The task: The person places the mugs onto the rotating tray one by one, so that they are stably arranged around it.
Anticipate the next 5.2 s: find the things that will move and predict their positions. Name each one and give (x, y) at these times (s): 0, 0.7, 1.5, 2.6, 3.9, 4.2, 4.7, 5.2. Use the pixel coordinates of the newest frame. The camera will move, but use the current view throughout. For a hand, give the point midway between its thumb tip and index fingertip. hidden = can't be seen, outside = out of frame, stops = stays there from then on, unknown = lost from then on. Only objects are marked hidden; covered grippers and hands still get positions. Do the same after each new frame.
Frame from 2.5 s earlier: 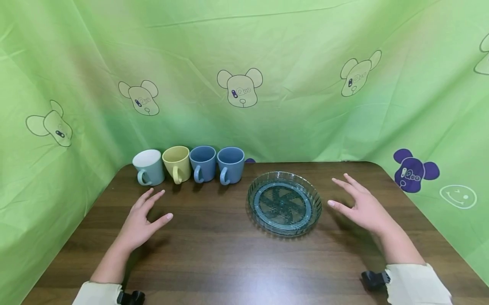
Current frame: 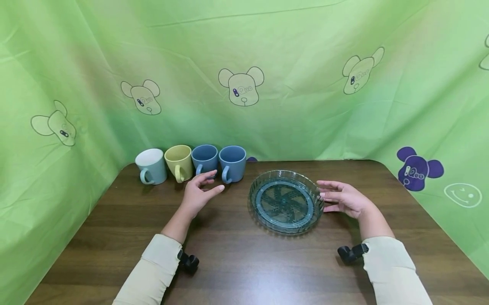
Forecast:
blue mug: (233, 163) (233, 163) (232, 163) (232, 164) (240, 163) (243, 162) (248, 161) (254, 160)
left hand: (233, 178) (239, 173) (242, 173) (235, 172) (237, 171) (239, 169) (243, 166) (247, 165)

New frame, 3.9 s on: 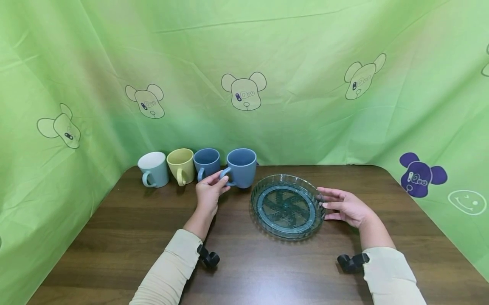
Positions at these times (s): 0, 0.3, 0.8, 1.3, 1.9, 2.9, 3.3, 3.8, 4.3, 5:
blue mug: (241, 167) (245, 166) (250, 164) (256, 164) (262, 167) (272, 173) (275, 176) stops
left hand: (239, 174) (241, 172) (245, 170) (249, 168) (255, 170) (265, 175) (268, 176) stops

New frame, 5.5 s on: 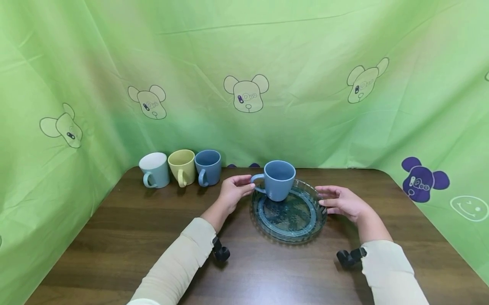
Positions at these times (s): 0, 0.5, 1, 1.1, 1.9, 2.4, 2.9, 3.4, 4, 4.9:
left hand: (267, 181) (262, 182) (258, 182) (257, 183) (245, 181) (236, 181) (227, 182) (218, 182) (213, 182) (214, 179)
right hand: (330, 196) (329, 192) (323, 188) (323, 190) (326, 192) (328, 194) (329, 195) (329, 196) stops

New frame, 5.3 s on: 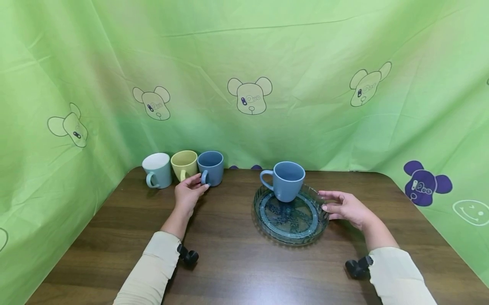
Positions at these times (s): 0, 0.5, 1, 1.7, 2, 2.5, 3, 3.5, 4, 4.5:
blue mug: (211, 168) (211, 168) (211, 168) (216, 171) (216, 171) (216, 172) (219, 173) (222, 173) (225, 174) (232, 174)

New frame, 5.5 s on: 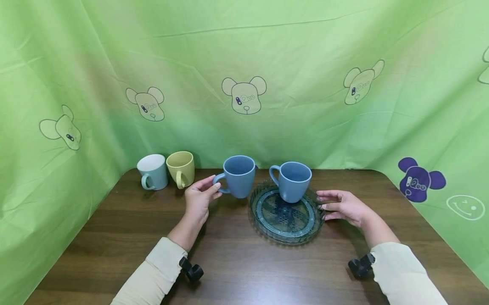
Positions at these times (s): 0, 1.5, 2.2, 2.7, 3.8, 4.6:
blue mug: (239, 176) (260, 176) (267, 180) (270, 184) stops
left hand: (231, 181) (252, 180) (259, 183) (264, 187) (261, 187) (249, 187)
right hand: (332, 201) (333, 207) (333, 208) (333, 209) (335, 212) (335, 206)

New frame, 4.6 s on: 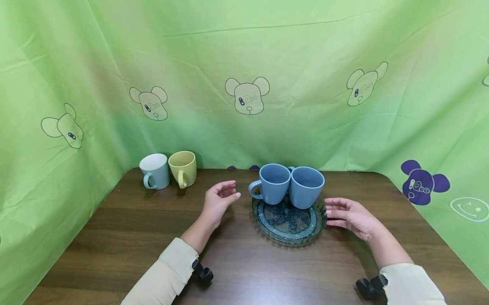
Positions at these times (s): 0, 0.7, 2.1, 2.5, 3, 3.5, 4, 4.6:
left hand: (251, 188) (236, 190) (209, 191) (200, 189) (194, 186) (191, 183) (190, 178) (195, 179)

